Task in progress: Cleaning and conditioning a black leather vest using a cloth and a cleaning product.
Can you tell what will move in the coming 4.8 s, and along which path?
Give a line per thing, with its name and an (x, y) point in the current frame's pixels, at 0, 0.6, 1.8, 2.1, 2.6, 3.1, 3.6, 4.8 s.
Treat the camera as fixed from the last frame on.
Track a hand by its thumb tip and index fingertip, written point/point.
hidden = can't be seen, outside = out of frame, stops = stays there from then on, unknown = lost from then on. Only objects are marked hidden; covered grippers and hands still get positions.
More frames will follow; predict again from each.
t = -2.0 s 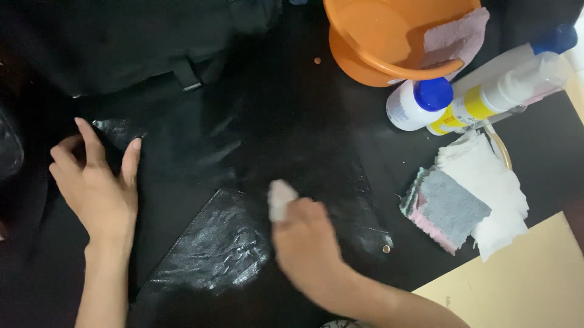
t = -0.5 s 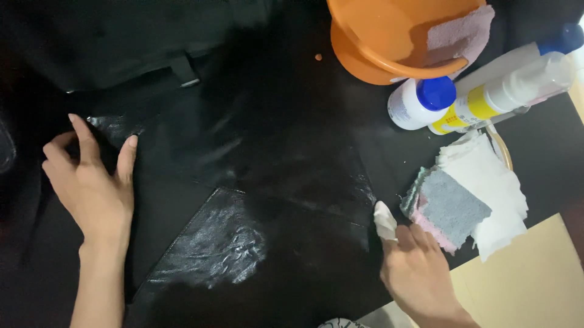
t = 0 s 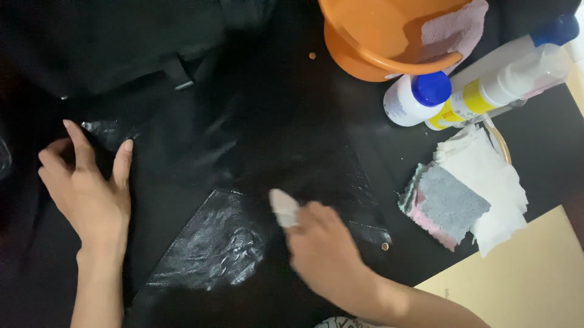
small white wiping cloth: (284, 208) (388, 234) (373, 206) (387, 242) (316, 225) (224, 207) (292, 218) (399, 250)
right hand: (303, 242)/(301, 238) (393, 267)/(395, 253) (384, 237)/(377, 222) (390, 282)/(392, 260) (321, 256)/(317, 247) (243, 234)/(247, 236) (308, 241)/(304, 238) (413, 279)/(411, 269)

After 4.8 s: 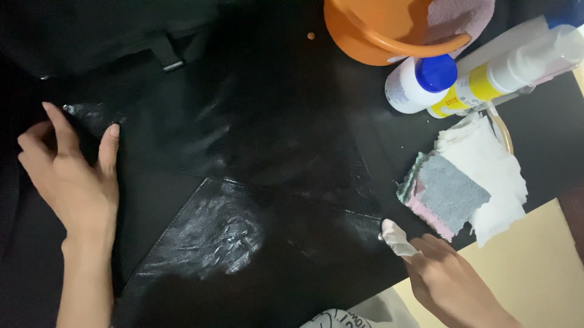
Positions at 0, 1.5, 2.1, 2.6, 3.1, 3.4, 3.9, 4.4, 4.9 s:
small white wiping cloth: (396, 239) (390, 240) (322, 219) (351, 220) (228, 190) (231, 189) (377, 220) (342, 214) (201, 196)
left hand: (113, 126)/(47, 101) (114, 127)/(49, 101) (111, 126)/(43, 102) (108, 124)/(37, 103) (107, 124)/(31, 106) (107, 125)/(32, 107) (107, 126)/(34, 106) (106, 124)/(31, 106) (106, 124)/(29, 108)
right hand: (409, 267)/(407, 257) (394, 267)/(401, 259) (338, 241)/(342, 245) (370, 246)/(363, 228) (253, 203)/(247, 197) (258, 209)/(246, 197) (407, 245)/(394, 229) (367, 234)/(371, 233) (227, 211)/(222, 202)

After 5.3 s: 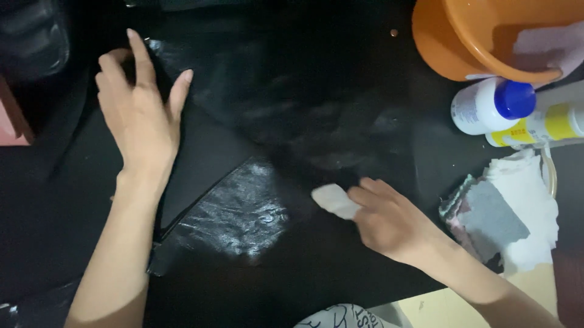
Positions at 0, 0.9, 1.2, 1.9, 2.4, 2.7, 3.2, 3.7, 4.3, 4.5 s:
small white wiping cloth: (335, 200) (406, 240) (354, 213) (289, 188) (393, 243) (421, 257) (340, 215) (248, 170) (358, 233) (397, 251)
right hand: (358, 223)/(351, 212) (431, 273)/(425, 252) (376, 236)/(376, 234) (313, 204)/(303, 198) (417, 272)/(410, 248) (449, 286)/(440, 270) (364, 235)/(355, 226) (272, 190)/(269, 181) (380, 254)/(385, 254) (421, 274)/(410, 255)

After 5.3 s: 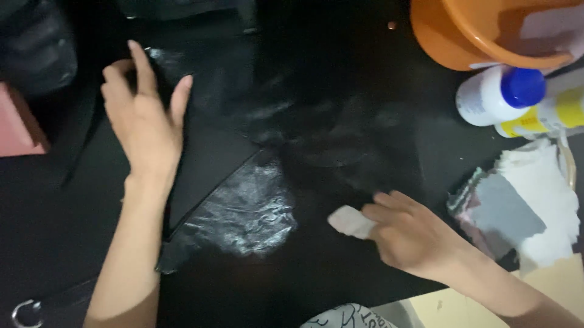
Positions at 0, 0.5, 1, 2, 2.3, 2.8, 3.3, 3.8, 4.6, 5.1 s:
small white wiping cloth: (351, 222) (244, 171) (223, 199) (207, 227) (276, 162) (238, 225) (232, 253) (253, 238) (299, 233) (280, 257)
right hand: (376, 235)/(378, 239) (266, 197)/(267, 189) (241, 234)/(244, 226) (231, 246)/(239, 250) (285, 196)/(288, 189) (269, 245)/(268, 244) (256, 260)/(270, 268) (273, 257)/(281, 259) (325, 261)/(318, 250) (302, 288)/(302, 277)

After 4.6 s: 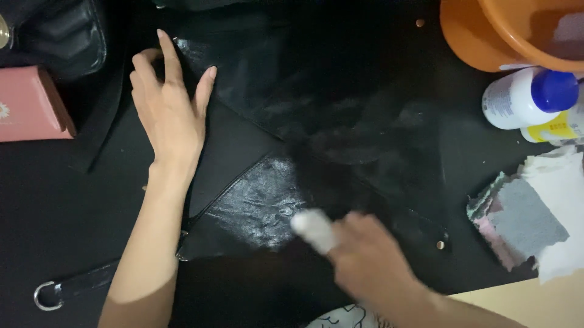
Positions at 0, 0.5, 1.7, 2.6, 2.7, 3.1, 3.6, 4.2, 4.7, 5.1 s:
small white wiping cloth: (314, 230) (294, 253) (310, 244) (366, 226) (375, 215) (363, 236) (350, 242) (394, 250) (280, 260) (296, 265)
right hand: (339, 259)/(332, 247) (315, 284)/(315, 273) (324, 279)/(327, 273) (381, 250)/(385, 260) (382, 250)/(386, 258) (379, 266)/(386, 274) (369, 280)/(374, 284) (406, 282)/(413, 286) (296, 290)/(306, 293) (311, 298)/(314, 291)

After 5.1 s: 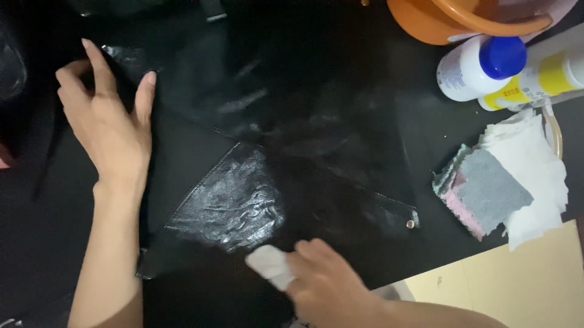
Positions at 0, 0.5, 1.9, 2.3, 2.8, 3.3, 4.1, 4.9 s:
small white wiping cloth: (271, 266) (411, 232) (417, 229) (422, 243) (389, 246) (286, 270) (195, 260) (378, 244)
right hand: (289, 297)/(292, 289) (420, 256)/(421, 251) (421, 261)/(426, 256) (421, 272)/(430, 261) (398, 276)/(405, 276) (306, 301)/(305, 289) (223, 281)/(232, 284) (399, 277)/(398, 268)

